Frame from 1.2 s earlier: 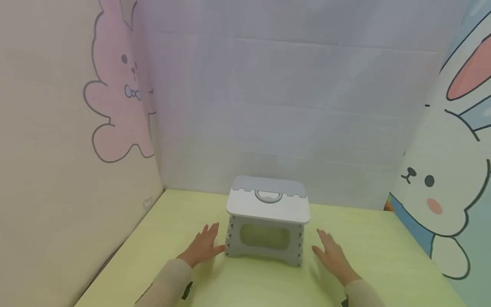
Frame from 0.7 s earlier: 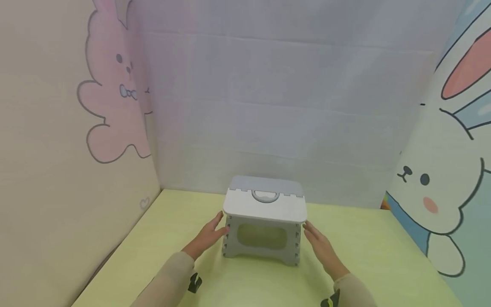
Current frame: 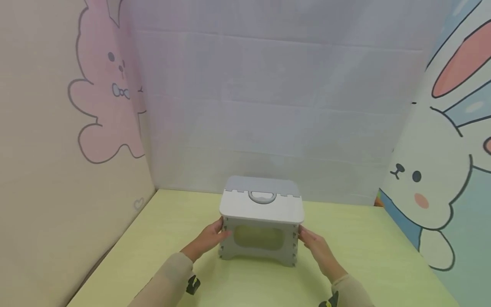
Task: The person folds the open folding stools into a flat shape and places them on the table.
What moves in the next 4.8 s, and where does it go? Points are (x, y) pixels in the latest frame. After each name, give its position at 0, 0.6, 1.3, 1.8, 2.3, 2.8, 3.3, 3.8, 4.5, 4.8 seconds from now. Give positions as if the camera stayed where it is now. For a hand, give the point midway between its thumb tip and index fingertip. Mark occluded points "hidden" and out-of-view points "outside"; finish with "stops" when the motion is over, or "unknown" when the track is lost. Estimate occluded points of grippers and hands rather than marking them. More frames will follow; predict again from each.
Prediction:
white and gray folding stool: (261, 220) (265, 226) (271, 236) stops
left hand: (226, 223) (225, 227) (230, 238) (237, 236) (239, 239) (237, 248) (237, 259) (239, 264) (236, 268) (237, 268)
right hand: (298, 228) (304, 235) (312, 245) (307, 240) (302, 240) (304, 252) (299, 264) (297, 266) stops

